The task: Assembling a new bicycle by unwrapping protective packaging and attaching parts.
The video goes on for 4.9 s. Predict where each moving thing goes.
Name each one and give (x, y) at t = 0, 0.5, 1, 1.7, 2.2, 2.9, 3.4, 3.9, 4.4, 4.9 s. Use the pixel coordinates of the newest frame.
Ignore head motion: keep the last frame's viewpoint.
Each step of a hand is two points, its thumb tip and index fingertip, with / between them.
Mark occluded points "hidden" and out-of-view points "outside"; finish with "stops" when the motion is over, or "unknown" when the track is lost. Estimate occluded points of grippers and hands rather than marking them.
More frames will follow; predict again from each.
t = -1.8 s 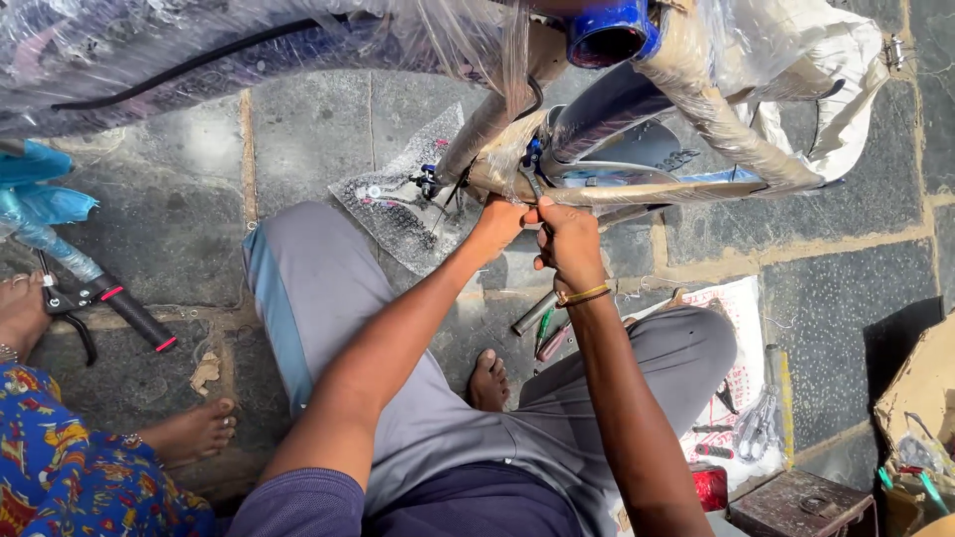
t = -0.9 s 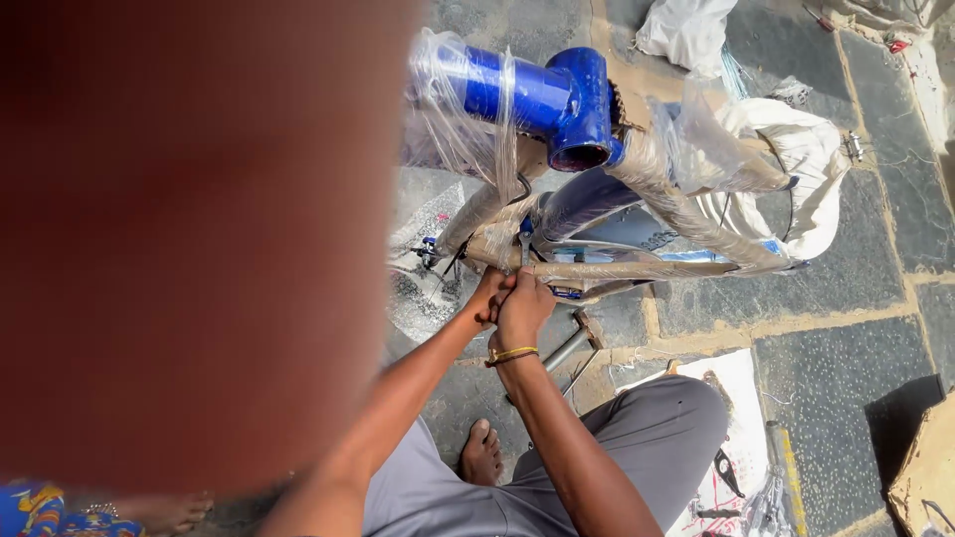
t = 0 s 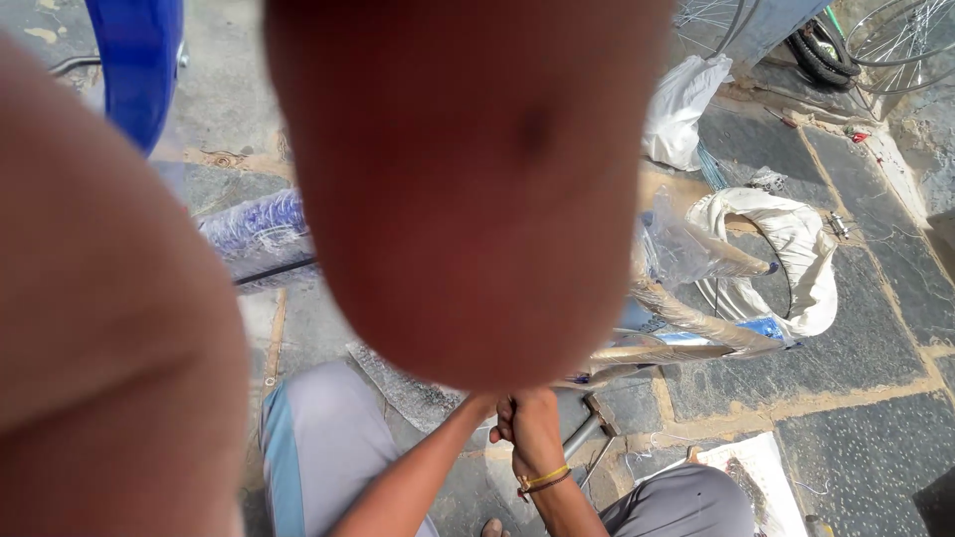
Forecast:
left hand: (531, 353)/(530, 341) (532, 345)/(535, 346) (522, 347)/(517, 362) (523, 362)/(523, 373) (532, 356)/(530, 353) (505, 362)/(500, 360) (514, 386)/(499, 372) (532, 357)/(538, 373) (537, 354)/(537, 357) (539, 348)/(541, 350)
right hand: (507, 377)/(501, 371) (527, 357)/(522, 361) (517, 340)/(499, 356) (519, 352)/(499, 367) (533, 343)/(519, 361) (527, 349)/(504, 362) (523, 353)/(489, 355) (502, 336)/(466, 341) (549, 341)/(538, 362) (541, 336)/(536, 356)

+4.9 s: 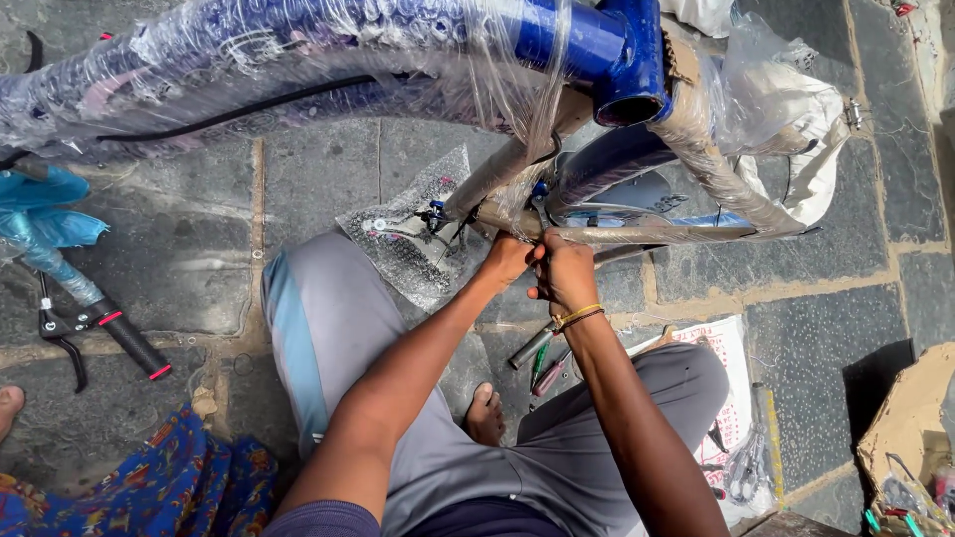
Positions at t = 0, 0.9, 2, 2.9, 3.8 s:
small steel spanner: (543, 218) (536, 209) (666, 314) hidden hidden
wrapped blue bicycle frame: (600, 134) (600, 134) (604, 122) (695, 119) (749, 123)
left hand: (538, 242)/(540, 244) (518, 251)/(526, 265) (529, 237)/(524, 224) (504, 200)/(505, 197) (595, 109)/(590, 118)
right hand: (547, 231)/(541, 253) (541, 228)/(511, 244) (661, 341)/(629, 358) (739, 215)/(733, 219) (679, 208)/(680, 197)

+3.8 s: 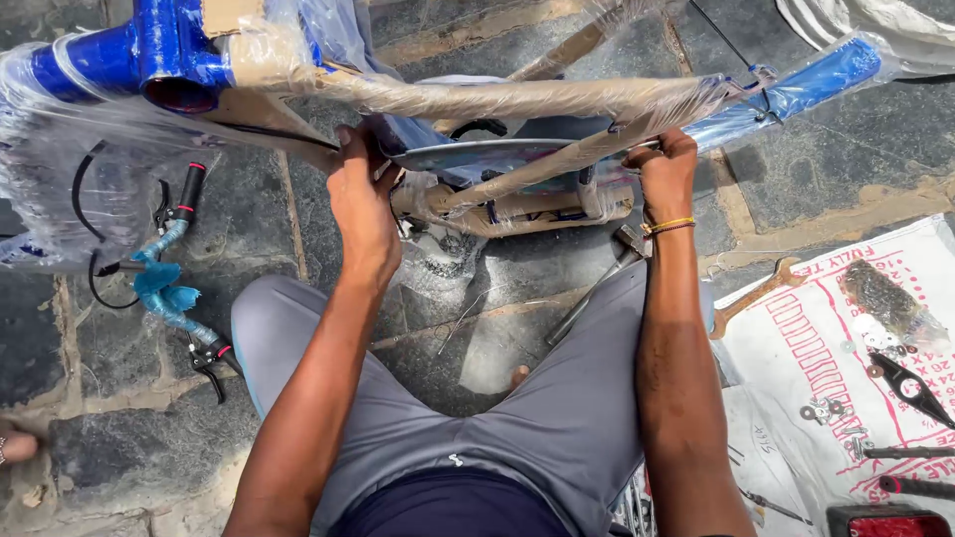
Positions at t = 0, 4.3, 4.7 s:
right hand: (638, 148)/(636, 133) outside outside

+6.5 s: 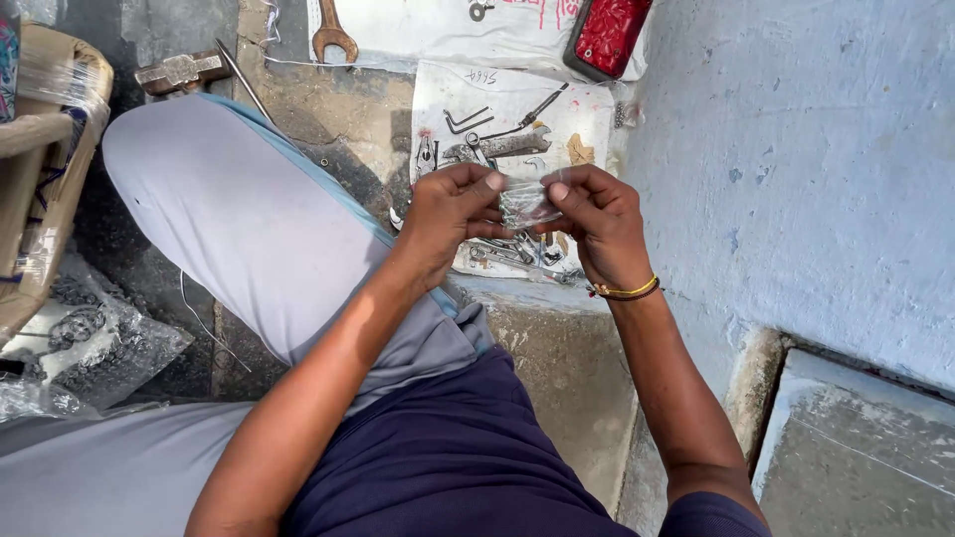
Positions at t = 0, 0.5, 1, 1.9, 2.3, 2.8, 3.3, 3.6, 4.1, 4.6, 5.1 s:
small clear zip bag: (525, 203) (493, 211) (490, 215) (483, 220) (488, 215) (569, 259) (537, 241) (491, 208) (494, 204) (489, 214) (482, 215)
left hand: (497, 175)/(506, 185) (472, 208)/(478, 187) (471, 205)/(470, 202) (471, 210)/(474, 205) (466, 205)/(461, 195) (463, 197)/(461, 191) (508, 229)/(495, 178) (481, 207)/(478, 197) (479, 202)/(466, 192) (477, 208)/(472, 216) (484, 211)/(478, 221)
right hand: (559, 187)/(548, 186) (522, 195)/(510, 195) (519, 194)/(502, 200) (505, 195)/(485, 199) (514, 209)/(499, 209) (589, 261)/(577, 251) (561, 250)/(552, 241) (510, 218)/(504, 220) (507, 216)/(506, 221) (495, 221)/(495, 221) (481, 233)/(487, 232)

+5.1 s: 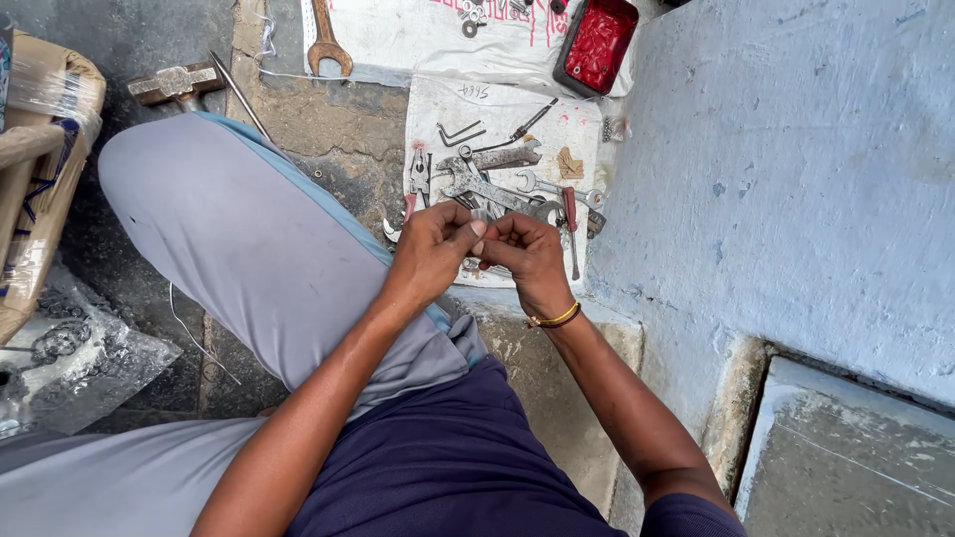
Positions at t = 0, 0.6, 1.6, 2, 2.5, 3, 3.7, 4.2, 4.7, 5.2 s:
small clear zip bag: (480, 227) (496, 225) (467, 204) (457, 210) (452, 207) (451, 199) outside stops
small black clamp bracket: hidden hidden hidden hidden hidden (428, 215) hidden hidden (557, 168) (568, 167)
left hand: (482, 223)/(476, 232) (480, 221)/(479, 224) (424, 175)/(460, 193) (418, 174)/(454, 186) (409, 174)/(449, 186) (408, 169)/(456, 184) (412, 169)/(461, 178) (510, 219)/(491, 188) (177, 209)/(148, 182) (132, 286)/(131, 285)
right hand: (479, 245)/(485, 243) (515, 228)/(517, 229) (494, 198)/(494, 190) (475, 216)/(478, 198) (462, 223)/(461, 211) (484, 206)/(487, 192) (490, 171)/(455, 182) (467, 177)/(428, 180) (560, 169)/(555, 157) (574, 162)/(571, 152)

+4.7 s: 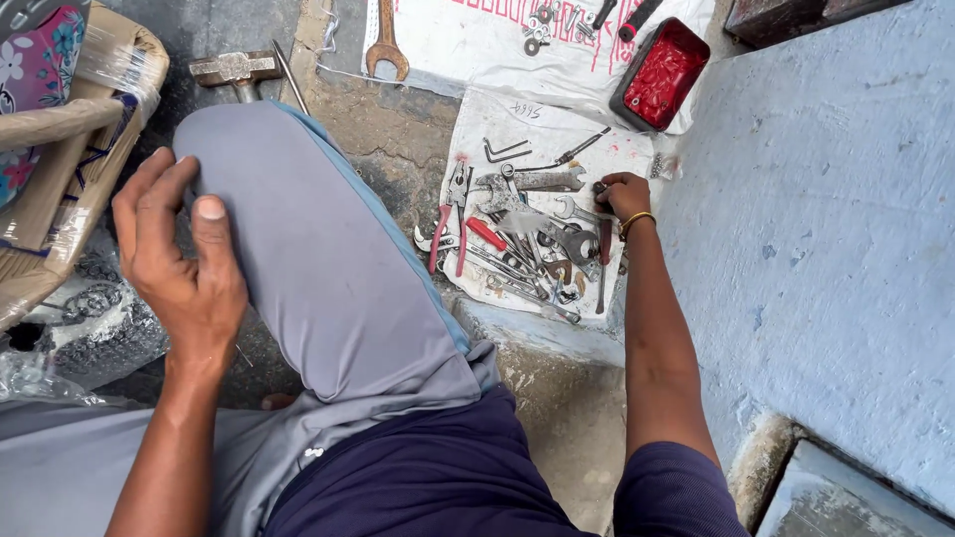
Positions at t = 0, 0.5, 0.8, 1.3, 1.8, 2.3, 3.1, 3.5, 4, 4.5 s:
small black clamp bracket: (601, 192) (614, 194) (565, 202) (467, 311) (319, 297) (255, 298) (29, 295) outside outside outside
small silver screw: hidden hidden hidden hidden hidden hidden (54, 263) outside outside outside
left hand: (220, 199)/(197, 166) (166, 260)/(166, 258) (304, 283)/(295, 266) (459, 320)/(458, 292) (328, 321)/(311, 319) (268, 313)/(253, 300) (43, 316)/(19, 295) outside outside outside
right hand: (605, 194)/(601, 181) (621, 190)/(620, 179) (568, 200)/(561, 180) (500, 285)/(435, 267) (606, 189)/(606, 179) (599, 183)/(616, 176) (75, 261)/(59, 252) outside outside outside

